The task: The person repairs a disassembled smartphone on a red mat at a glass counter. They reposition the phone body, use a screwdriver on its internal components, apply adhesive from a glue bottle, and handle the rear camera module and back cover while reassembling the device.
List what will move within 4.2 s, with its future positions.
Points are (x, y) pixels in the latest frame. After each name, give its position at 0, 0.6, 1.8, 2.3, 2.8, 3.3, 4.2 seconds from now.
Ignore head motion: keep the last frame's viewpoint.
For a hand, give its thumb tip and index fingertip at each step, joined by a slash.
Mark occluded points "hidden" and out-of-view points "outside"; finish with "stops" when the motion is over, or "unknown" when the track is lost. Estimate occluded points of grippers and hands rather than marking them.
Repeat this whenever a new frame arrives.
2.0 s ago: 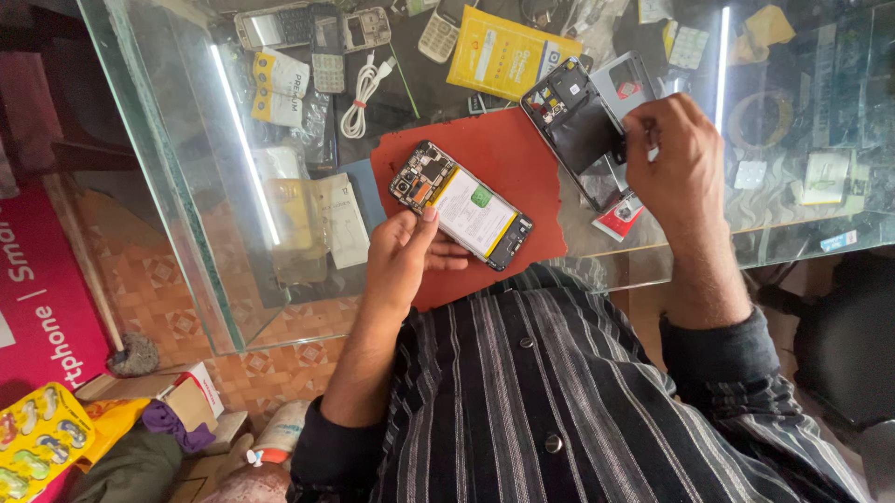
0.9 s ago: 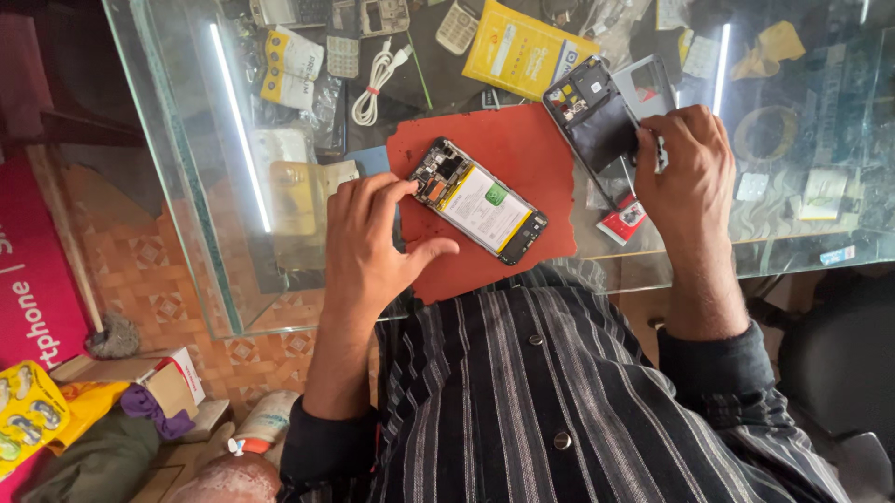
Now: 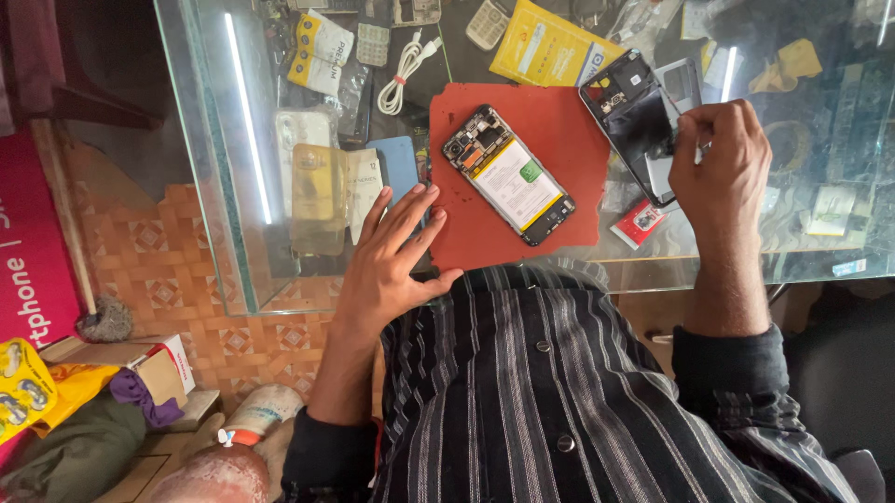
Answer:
opened smartphone body with white and yellow battery: (508, 175) (512, 174) (519, 164) stops
black phone inner frame: (636, 123) (557, 145) (512, 164) stops
left hand: (456, 271)/(440, 215) (514, 207)/(446, 124) (476, 206)/(468, 120) (476, 193)/(470, 128) (478, 195)/(470, 126) (477, 198)/(466, 113) (477, 195)/(465, 127)
right hand: (692, 123)/(697, 131) (611, 136)/(619, 133) (552, 224)/(582, 144) (562, 227)/(590, 151) (566, 227)/(587, 159) (563, 228)/(594, 155) (554, 221)/(592, 152)

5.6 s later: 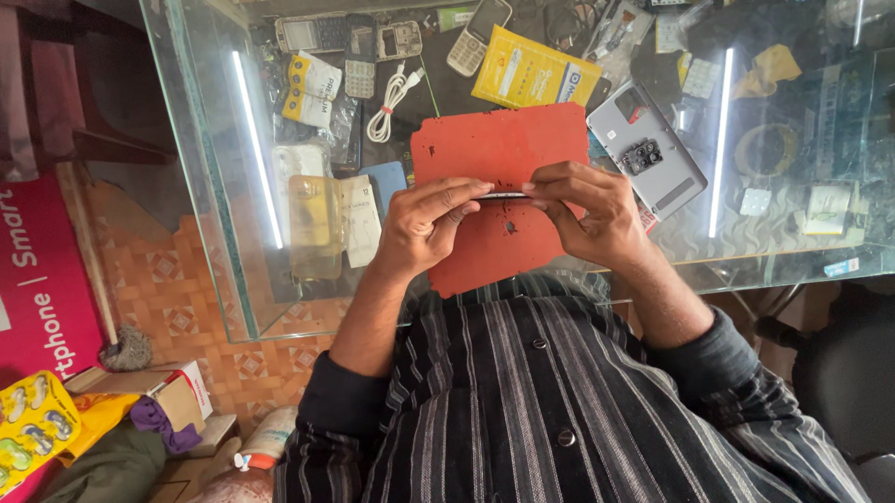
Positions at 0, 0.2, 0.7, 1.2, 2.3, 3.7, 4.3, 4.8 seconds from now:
opened smartphone body with white and yellow battery: (503, 196) (504, 194) (505, 194) (520, 189) (537, 194) (519, 196) (518, 232) (491, 215)
black phone inner frame: (503, 194) (504, 193) (505, 193) (520, 187) (537, 193) (520, 194) (516, 229) (491, 219)
left hand: (477, 200)/(486, 184) (484, 209)/(486, 177) (496, 195)/(493, 187) (506, 206)/(502, 180) (530, 201)/(529, 193) (508, 219)/(505, 185) (504, 259)/(494, 203) (516, 213)/(496, 167)
right hand: (538, 200)/(533, 191) (537, 204)/(533, 188) (533, 201)/(516, 189) (555, 198)/(551, 179) (565, 202)/(564, 187) (542, 208)/(541, 184) (545, 262)/(545, 252) (560, 226)/(546, 207)

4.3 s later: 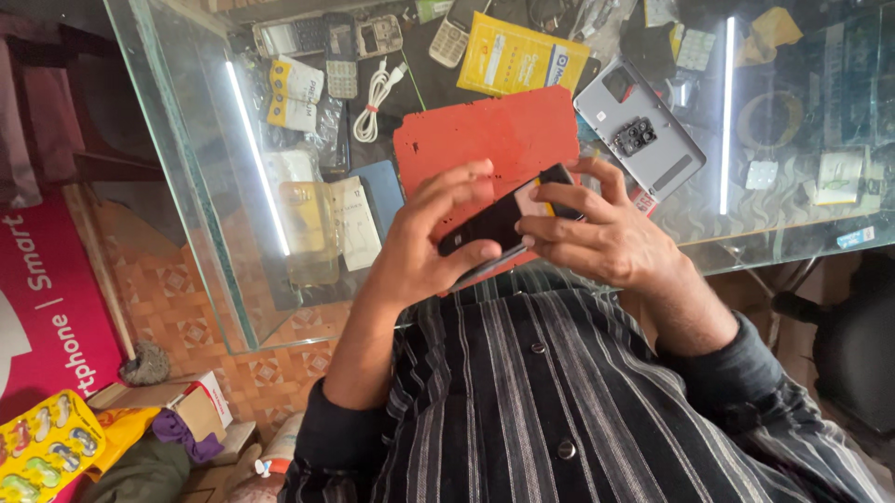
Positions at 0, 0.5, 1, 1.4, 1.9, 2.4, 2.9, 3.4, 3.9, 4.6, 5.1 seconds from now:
opened smartphone body with white and yellow battery: (509, 224) (479, 208) (493, 217) (501, 216) (504, 206) (496, 205) (497, 215) (500, 207) (501, 194) (499, 208) (502, 209)
black phone inner frame: (506, 221) (479, 213) (493, 221) (501, 221) (504, 212) (496, 211) (497, 219) (500, 213) (500, 201) (499, 212) (501, 213)
left hand: (495, 253)/(482, 196) (504, 205)/(481, 158) (514, 214)/(493, 170) (525, 217)/(508, 168) (523, 204)/(499, 164) (519, 206)/(494, 168) (521, 216)/(503, 162) (524, 204)/(497, 169) (521, 198)/(493, 164) (523, 209)/(502, 159) (525, 211)/(509, 160)
right hand: (540, 253)/(538, 243) (551, 215)/(537, 196) (546, 218)/(544, 224) (550, 212)/(544, 207) (545, 201)/(554, 199) (548, 201)/(547, 200) (553, 212)/(554, 214) (552, 200)/(553, 191) (543, 188)/(552, 183) (546, 202)/(553, 213) (559, 191)/(553, 190)

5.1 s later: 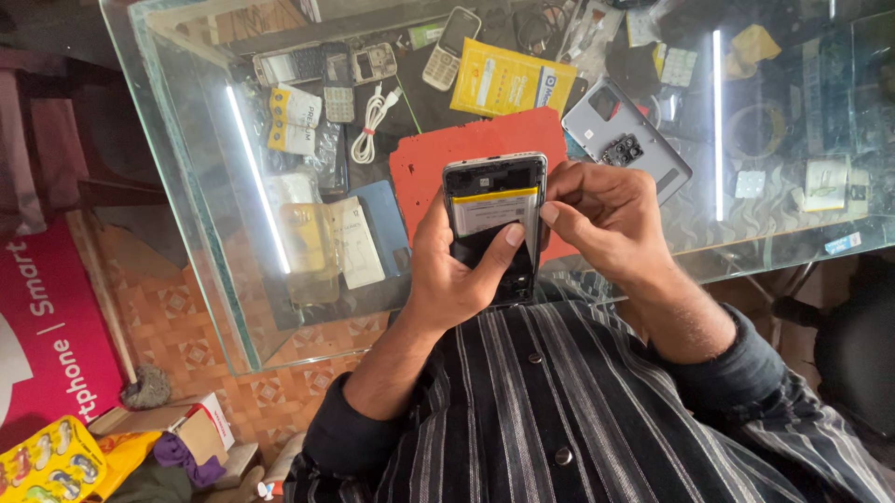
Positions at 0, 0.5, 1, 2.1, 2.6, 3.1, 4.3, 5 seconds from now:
opened smartphone body with white and yellow battery: (495, 226) (503, 230) (481, 215) (496, 218) (501, 224) (478, 215) (469, 208) (490, 212)
black phone inner frame: (495, 231) (503, 234) (481, 220) (496, 222) (501, 228) (478, 220) (469, 212) (488, 215)
left hand: (517, 228)/(500, 180) (521, 232)/(507, 182) (503, 209)/(486, 170) (515, 219)/(497, 171) (522, 225)/(505, 180) (498, 203)/(482, 169) (488, 195)/(469, 161) (470, 203)/(462, 167)
right hand: (549, 207)/(544, 207) (558, 197)/(549, 203) (539, 233)/(535, 234) (550, 215)/(540, 219) (552, 209)/(547, 214) (541, 247)/(533, 249) (537, 257)/(527, 248) (488, 251)/(478, 241)

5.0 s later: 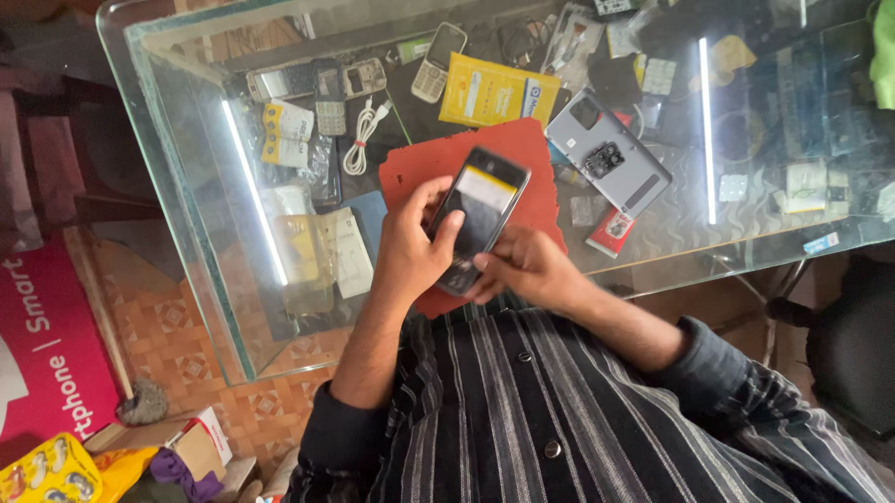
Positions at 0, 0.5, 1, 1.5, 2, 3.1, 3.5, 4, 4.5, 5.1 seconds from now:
opened smartphone body with white and yellow battery: (478, 219) (468, 197) (470, 195) (458, 200) stops
black phone inner frame: (477, 222) (466, 198) (467, 196) (455, 201) stops
grey phone back cover: (608, 154) (608, 154) (608, 154) (610, 155) (604, 166) (597, 174) (590, 170) stops
black rear camera module cover: (603, 161) (603, 161) (613, 164) (610, 179) (608, 190) (614, 191) (616, 192) (608, 181) (622, 170) (618, 179)
left hand: (459, 212)/(450, 177) (482, 209)/(472, 155) (500, 229)/(481, 169) (549, 231)/(554, 177) (571, 220)/(574, 171) (549, 180)/(568, 150) (566, 186)/(580, 163) (582, 185)/(605, 159) (581, 167)/(580, 159) (573, 168)/(581, 159)
right hand: (477, 258)/(468, 248) (605, 171)/(634, 148) (599, 177)/(628, 162) (585, 191)/(615, 169) (585, 204)/(608, 180) (599, 211)/(611, 181) (603, 201)/(615, 187) (597, 189)/(608, 175) (615, 176)/(623, 162) (618, 179)/(617, 160)

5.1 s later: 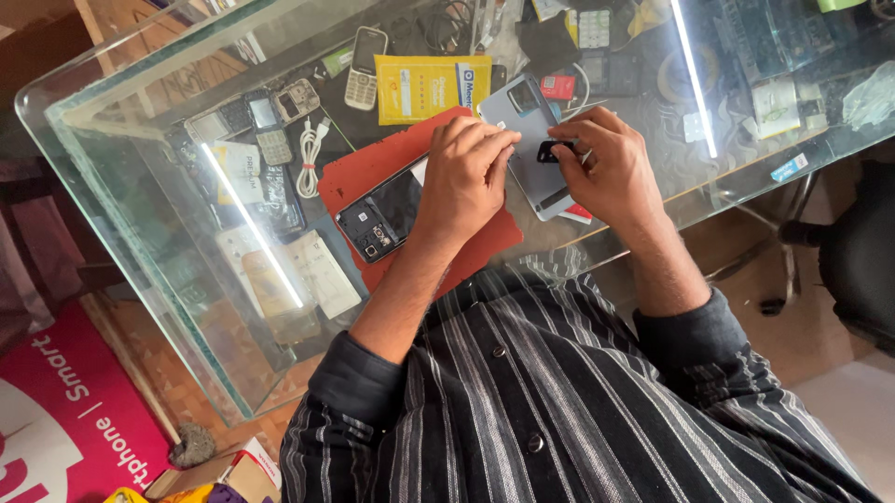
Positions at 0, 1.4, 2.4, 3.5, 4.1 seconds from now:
left hand: (509, 149)/(514, 138) (412, 217)/(414, 210) (457, 247)/(450, 239) (542, 216)/(539, 218) (535, 203)/(528, 203)
right hand: (560, 149)/(553, 131) (549, 149)/(556, 146) (524, 202)/(519, 194) (623, 219)/(626, 205) (643, 193)/(646, 176)

